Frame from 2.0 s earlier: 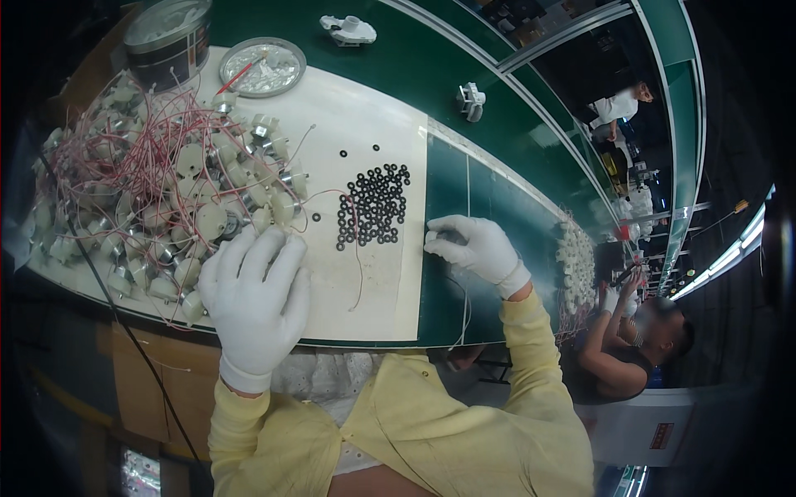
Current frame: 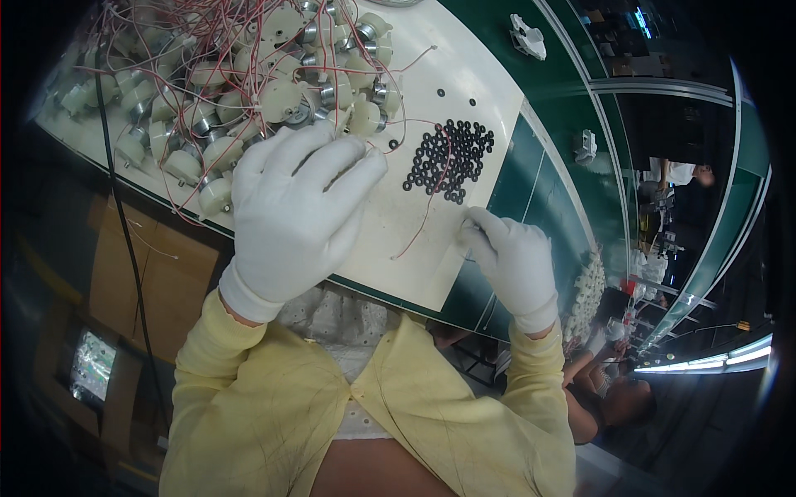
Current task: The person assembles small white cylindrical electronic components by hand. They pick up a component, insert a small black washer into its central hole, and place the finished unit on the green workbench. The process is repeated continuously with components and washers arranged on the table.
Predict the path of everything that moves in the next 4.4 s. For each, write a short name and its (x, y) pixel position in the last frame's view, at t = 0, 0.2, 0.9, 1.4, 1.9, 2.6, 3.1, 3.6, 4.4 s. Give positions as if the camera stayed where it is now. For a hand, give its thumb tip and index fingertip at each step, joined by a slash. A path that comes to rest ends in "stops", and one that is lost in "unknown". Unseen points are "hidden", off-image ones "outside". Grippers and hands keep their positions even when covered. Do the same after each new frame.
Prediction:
white cylindrical motor with wires: (470, 239) (475, 225) (508, 229) (538, 247) (534, 229) (534, 202) (540, 201) (550, 219) (550, 219)
white cylindrical motor with wires: hidden hidden hidden hidden hidden hidden (301, 201) (486, 298) (563, 361)
left hand: (346, 190)/(375, 156) (339, 186)/(378, 144) (324, 184)/(372, 135) (315, 184)/(368, 134) (305, 171)/(360, 126) (340, 210)/(345, 167) (317, 209)/(313, 152) (494, 326)/(516, 244) (346, 184)/(367, 166)
right hand: (466, 231)/(474, 219) (478, 221)/(478, 210) (496, 219)/(506, 204) (529, 251)/(545, 223) (521, 228)/(538, 193) (529, 208)/(539, 189) (533, 199)/(542, 191) (517, 275)/(568, 246) (574, 356)/(585, 348)

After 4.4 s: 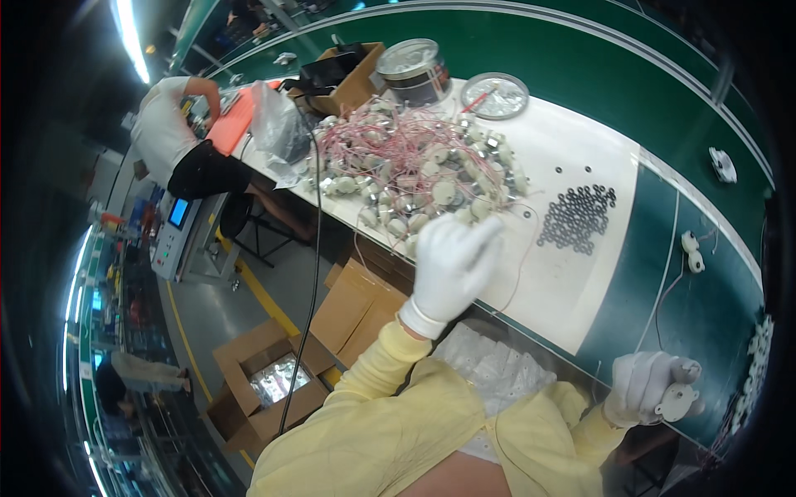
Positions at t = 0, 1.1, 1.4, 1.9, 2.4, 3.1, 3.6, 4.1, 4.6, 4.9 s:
white cylindrical motor with wires: (675, 401) (616, 272) (617, 267) (607, 260) (610, 280) (644, 293) (676, 268) (681, 264) stops
white cylindrical motor with wires: hidden (491, 257) (490, 252) (499, 258) (502, 265) (497, 262) (498, 296) (556, 321) (614, 347) (586, 342)
left hand: (489, 241)/(496, 226) (490, 259)/(501, 228) (511, 279)/(517, 246) (514, 293)/(526, 253) (511, 292)/(523, 256) (510, 286)/(521, 253) (515, 306)/(507, 264) (578, 342)/(601, 317) (522, 242)/(541, 209) (521, 181)/(520, 168)
right hand: (695, 399)/(686, 365) (618, 268)/(614, 256) (617, 268)/(615, 251) (611, 268)/(599, 245) (627, 287)/(608, 276) (659, 290)/(659, 276) (667, 286)/(674, 255) (598, 291)/(561, 274) (643, 318)/(614, 336) (598, 313)/(555, 314)

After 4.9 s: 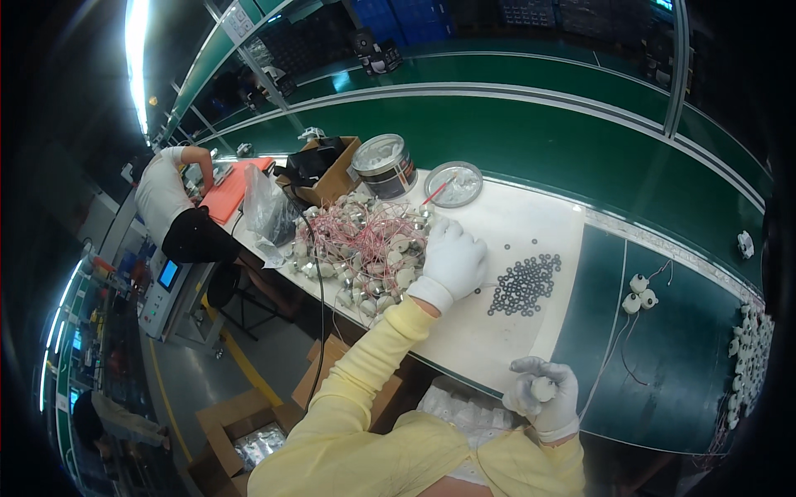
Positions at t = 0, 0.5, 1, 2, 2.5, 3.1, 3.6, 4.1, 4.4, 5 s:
white cylindrical motor with wires: (542, 389) (539, 382) (562, 375) (567, 327) (565, 315) (556, 307) (567, 329) (598, 327) (586, 350) (645, 321)
white cylindrical motor with wires: hidden (455, 237) (364, 218) (437, 324) (443, 338) (444, 342) (441, 344) (436, 342) (433, 339) (431, 336)
left hand: (478, 258)/(477, 247) (483, 268)/(484, 244) (340, 204)/(352, 167) (455, 317)/(447, 323) (462, 330)/(451, 333) (458, 333)/(452, 332) (461, 334)/(451, 336) (450, 330)/(449, 330) stops
right hand: (552, 363)/(511, 369) (552, 351)/(516, 351) (578, 341)/(551, 369) (566, 325)/(570, 311) (565, 310)/(564, 301) (558, 310)/(552, 297) (567, 332)/(565, 322) (599, 352)/(590, 333) (597, 373)/(605, 356) (641, 332)/(645, 326)

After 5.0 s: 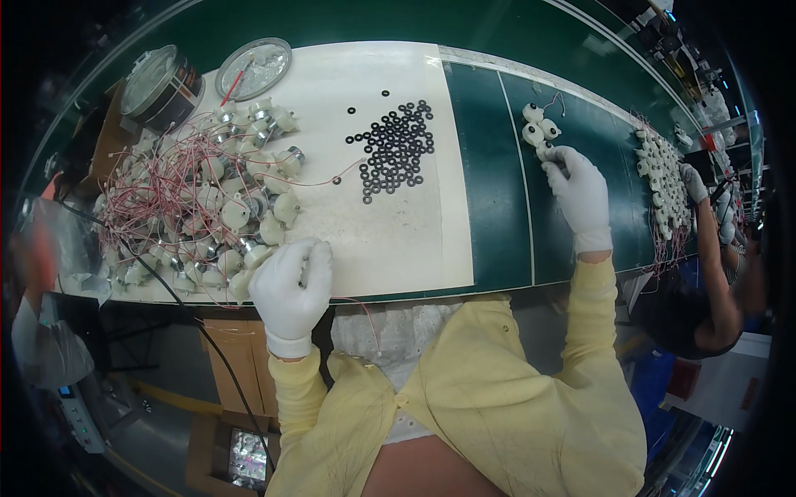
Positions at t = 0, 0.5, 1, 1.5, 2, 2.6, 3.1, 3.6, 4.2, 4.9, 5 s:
white cylindrical motor with wires: (305, 270) (400, 280) (521, 290) (509, 264) (493, 247) (553, 266) (549, 230) (475, 175) (451, 168) (448, 202) (449, 201)
white cylindrical motor with wires: hidden hidden hidden hidden hidden hidden (333, 237) (365, 253) (373, 250) stops
left hand: (321, 247)/(314, 247) (440, 289)/(414, 204) (241, 251)/(183, 246) (260, 200)/(198, 200) (276, 207)/(234, 165) (305, 173)/(301, 161) (337, 233)/(319, 199) (376, 260)/(351, 224) (382, 257)/(357, 218) stops
right hand: (546, 164)/(546, 157) (406, 297)/(395, 255) (568, 329)/(520, 295) (545, 257)/(475, 220) (520, 220)/(452, 188) (542, 238)/(518, 238) (533, 206)/(529, 214) (455, 184)/(458, 165) (457, 174)/(443, 151) (446, 208)/(440, 186) (447, 204)/(443, 188)

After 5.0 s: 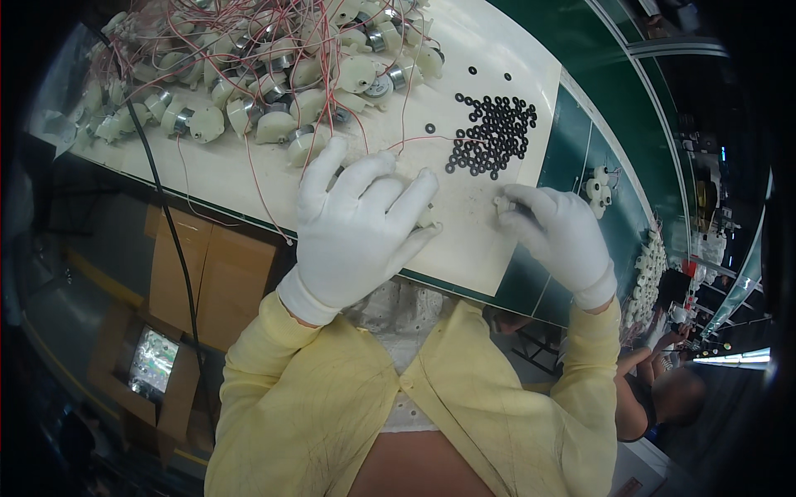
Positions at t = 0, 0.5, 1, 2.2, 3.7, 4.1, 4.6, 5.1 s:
white cylindrical motor with wires: (509, 209) (534, 193) (552, 206) hidden hidden hidden hidden hidden
white cylindrical motor with wires: (423, 216) (415, 216) (406, 215) (412, 214) (407, 228) stops
pile of small black washers: (493, 134) (493, 134) (493, 134) (486, 143) (485, 157) (492, 160) stops
left hand: (424, 228)/(427, 178) (411, 230)/(419, 182) (405, 223)/(413, 176) (413, 226)/(420, 177) (408, 238)/(417, 196) stops
right hand: (507, 211)/(509, 194) (550, 201)/(560, 184) (550, 201)/(559, 188) (495, 106)/(451, 79) (471, 171)/(467, 160) (467, 105)/(453, 92) (500, 121)/(488, 108) (523, 111)/(491, 109)

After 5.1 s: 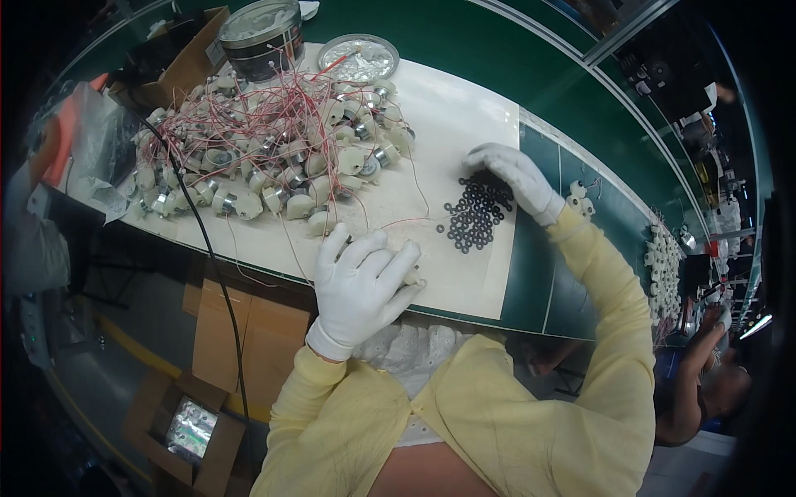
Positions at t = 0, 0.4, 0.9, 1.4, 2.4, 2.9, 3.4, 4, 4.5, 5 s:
white cylindrical motor with wires: (409, 275) (356, 266) (220, 323) (214, 347) (540, 299) (524, 267) (516, 263) (504, 257) (507, 257) (501, 261)
left hand: (414, 282)/(413, 247) (365, 302)/(337, 218) (184, 357)/(201, 251) (191, 374)/(202, 282) (391, 255)/(391, 225) (402, 252)/(396, 235) (397, 245)/(391, 223) (403, 261)/(397, 217) (406, 262)/(401, 220) (406, 262)/(402, 222)
right hand: (489, 158)/(467, 165) (474, 183)/(453, 177) (454, 234)/(442, 222) (460, 257)/(451, 239) (548, 276)/(528, 285) (534, 264)/(527, 252) (516, 268)/(511, 248) (508, 255)/(499, 240) (509, 245)/(500, 241) (486, 263)/(496, 248)

